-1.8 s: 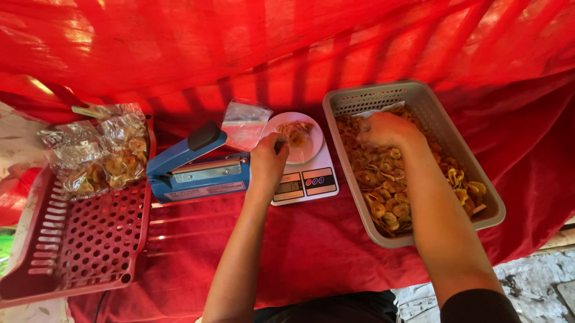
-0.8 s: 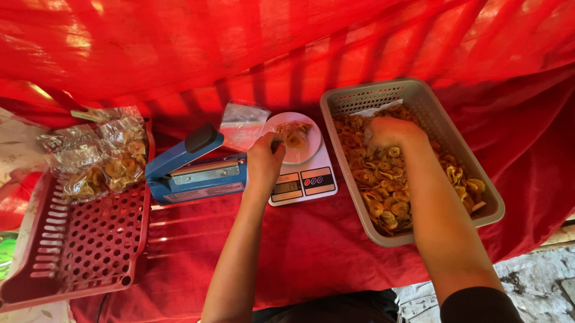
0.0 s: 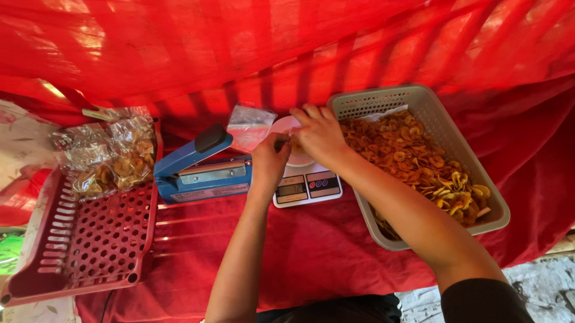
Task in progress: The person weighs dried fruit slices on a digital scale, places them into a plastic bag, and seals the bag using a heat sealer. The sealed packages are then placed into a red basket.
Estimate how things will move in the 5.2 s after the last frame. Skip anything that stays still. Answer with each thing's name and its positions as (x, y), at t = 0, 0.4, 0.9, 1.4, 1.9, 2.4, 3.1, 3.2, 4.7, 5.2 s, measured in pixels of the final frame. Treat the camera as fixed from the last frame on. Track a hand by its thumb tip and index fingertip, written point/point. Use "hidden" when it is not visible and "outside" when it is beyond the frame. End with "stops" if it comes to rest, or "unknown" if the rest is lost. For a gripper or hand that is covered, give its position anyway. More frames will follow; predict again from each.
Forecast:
right hand: (295, 142)/(295, 135) (359, 129)/(360, 130) (361, 132)/(364, 128) (302, 138)/(291, 133) (374, 139)/(367, 133) (367, 136)/(369, 129) (303, 140)/(305, 133) (300, 142)/(302, 135) (365, 163)/(361, 151) (366, 167)/(362, 157)

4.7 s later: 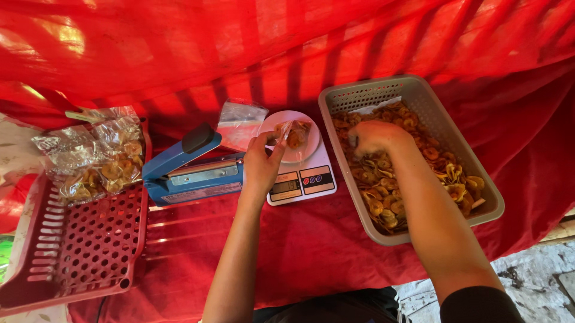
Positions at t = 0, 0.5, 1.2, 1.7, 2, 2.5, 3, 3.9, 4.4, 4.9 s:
clear plastic bag of dried fruit slices: (294, 136) (293, 136) (293, 136) (292, 135) (291, 136) (282, 135) (284, 136) (285, 135) (274, 137) (282, 136)
dried fruit slice: hidden hidden hidden hidden (343, 127) (281, 132) hidden hidden hidden hidden
left hand: (283, 142)/(276, 134) (282, 144)/(276, 134) (281, 143)/(276, 135) (285, 147)/(275, 132) (287, 147)/(276, 136) (283, 146)/(279, 139) (284, 144)/(275, 134) (287, 155)/(273, 138) (281, 152)/(273, 135) (281, 144)/(269, 132)
right hand: (360, 159)/(356, 147) (360, 163)/(356, 152) (353, 131)/(356, 131) (359, 141)/(355, 135) (352, 133)/(350, 128) (295, 149)/(292, 140) (324, 131)/(326, 125) (329, 133)/(333, 128) (285, 140)/(285, 132) (314, 126)/(311, 123)

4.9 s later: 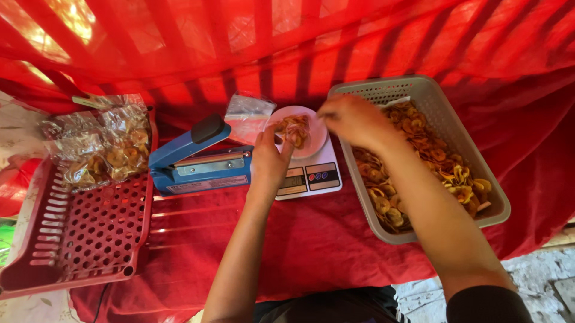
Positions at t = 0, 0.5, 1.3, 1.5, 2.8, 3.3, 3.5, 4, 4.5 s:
right hand: (326, 121)/(322, 118) (369, 127)/(367, 122) (372, 134)/(376, 127) (365, 126)/(368, 122) (307, 143)/(301, 134) (329, 124)/(327, 118) (335, 125)/(334, 120) (370, 142)/(373, 137) (369, 142)/(369, 132)

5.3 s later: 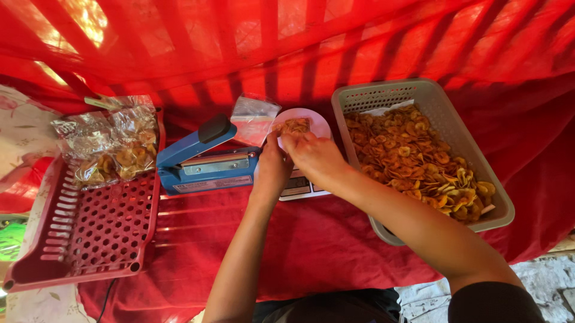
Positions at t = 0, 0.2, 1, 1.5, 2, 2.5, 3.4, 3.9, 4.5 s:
clear plastic bag of dried fruit slices: (293, 129) (291, 127) (296, 134) (295, 134) (295, 135) (305, 137) (301, 137) (304, 129) (298, 120)
left hand: (291, 151)/(277, 132) (292, 151)/(275, 129) (280, 142)/(271, 129) (280, 143)/(270, 130) (294, 154)/(278, 134) (287, 121)/(284, 115) (286, 119)/(283, 116) (314, 155)/(298, 116) (287, 123)/(291, 111)
right hand: (294, 152)/(291, 141) (288, 138)/(285, 125) (336, 123)/(337, 111) (340, 125)/(337, 116) (309, 154)/(315, 131) (320, 108)/(319, 100) (320, 142)/(311, 124) (322, 116)/(318, 109) (315, 115)/(309, 116)

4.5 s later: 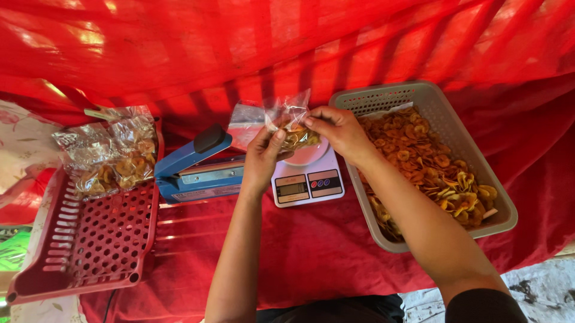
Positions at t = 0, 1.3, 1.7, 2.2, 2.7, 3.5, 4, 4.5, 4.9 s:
clear plastic bag of dried fruit slices: (292, 127) (298, 123) (300, 126) (298, 129) (296, 122) (296, 124) (294, 129) (292, 133) (296, 140)
left hand: (282, 131)/(285, 119) (278, 120)/(266, 102) (308, 91)/(301, 89) (312, 96)/(304, 95) (278, 96)/(276, 90) (273, 121)/(287, 115) (295, 136)/(294, 126) (276, 123)/(287, 125) (278, 127)/(293, 125)
right hand: (309, 122)/(304, 123) (316, 109)/(311, 113) (316, 111)/(312, 114) (312, 113)/(306, 116) (317, 109)/(312, 114) (313, 113)/(311, 112) (309, 119)/(303, 113) (309, 118)/(303, 118) (313, 117)/(307, 115)

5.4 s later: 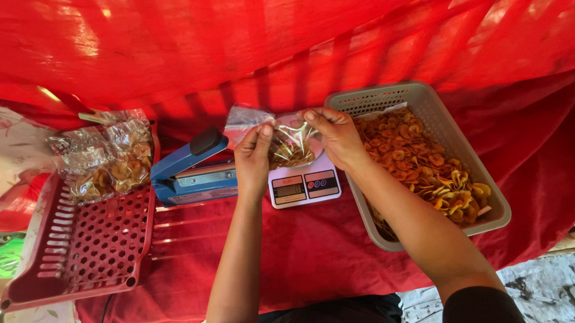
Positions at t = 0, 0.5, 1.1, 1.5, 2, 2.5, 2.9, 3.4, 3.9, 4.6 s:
clear plastic bag of dried fruit slices: (290, 143) (284, 142) (274, 141) (270, 154) (264, 173) (222, 171) (214, 174) (212, 170) (206, 172) (204, 171)
left hand: (267, 128)/(278, 127) (255, 127)/(267, 125) (238, 129)/(253, 124) (238, 151)/(245, 142) (246, 174)/(252, 175) (205, 168)/(217, 169) (203, 172)/(216, 168) (203, 173)/(218, 174) (187, 177)/(198, 178) (185, 180)/(197, 184)
right hand: (309, 114)/(304, 114) (305, 118)/(296, 114) (297, 127)/(288, 126) (283, 131)/(277, 141) (255, 156)/(258, 160) (201, 151)/(189, 148) (235, 186)/(222, 155) (231, 183)/(225, 173) (232, 174)/(226, 169) (235, 180)/(226, 171)

